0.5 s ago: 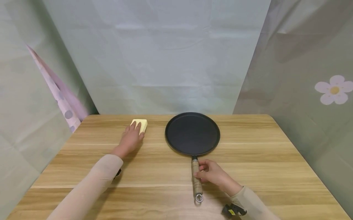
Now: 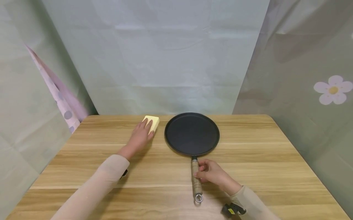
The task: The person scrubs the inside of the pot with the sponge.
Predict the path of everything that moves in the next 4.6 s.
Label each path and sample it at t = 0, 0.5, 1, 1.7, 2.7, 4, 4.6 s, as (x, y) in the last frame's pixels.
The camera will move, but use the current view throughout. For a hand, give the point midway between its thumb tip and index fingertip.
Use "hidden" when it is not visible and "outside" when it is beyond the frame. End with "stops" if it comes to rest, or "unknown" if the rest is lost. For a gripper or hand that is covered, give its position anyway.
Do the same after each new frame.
yellow sponge: (149, 125) (164, 124) (178, 129) (183, 140) (187, 140) (198, 143) (197, 143)
left hand: (146, 126) (160, 127) (173, 132) (177, 143) (181, 144) (191, 147) (190, 148)

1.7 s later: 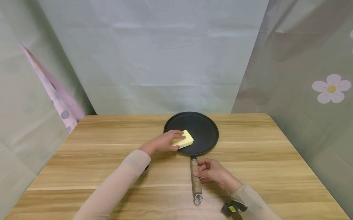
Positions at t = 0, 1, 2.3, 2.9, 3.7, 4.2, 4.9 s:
yellow sponge: (183, 139) (187, 140) (197, 142) (196, 142) (204, 141) (207, 137) (208, 132)
left hand: (176, 142) (180, 143) (191, 146) (190, 148) (199, 146) (204, 143) (205, 136)

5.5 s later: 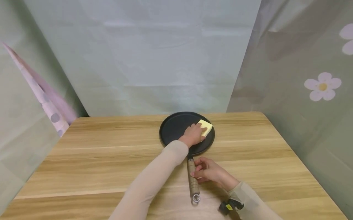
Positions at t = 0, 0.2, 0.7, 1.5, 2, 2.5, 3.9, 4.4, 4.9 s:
yellow sponge: (203, 129) (203, 129) (203, 134) (200, 140) (195, 143) (186, 141) (175, 128) (174, 125) (174, 121)
left hand: (201, 133) (200, 134) (198, 139) (194, 146) (188, 148) (179, 146) (169, 132) (169, 128) (170, 125)

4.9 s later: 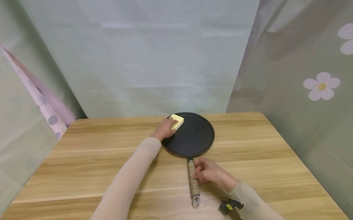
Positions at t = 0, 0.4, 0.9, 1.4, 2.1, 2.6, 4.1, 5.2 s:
yellow sponge: (174, 122) (177, 121) (182, 120) (187, 120) (195, 124) (200, 127) (201, 137) (182, 133)
left hand: (170, 126) (172, 124) (178, 123) (186, 122) (193, 128) (196, 131) (196, 144) (177, 137)

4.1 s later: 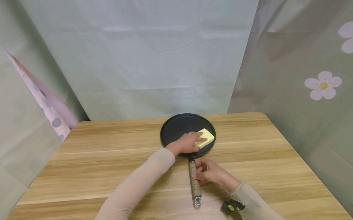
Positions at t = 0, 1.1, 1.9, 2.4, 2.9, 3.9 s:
yellow sponge: (202, 138) (183, 134) (173, 126) (160, 124) (149, 126) (136, 132)
left hand: (197, 144) (179, 138) (169, 130) (156, 128) (145, 128) (135, 133)

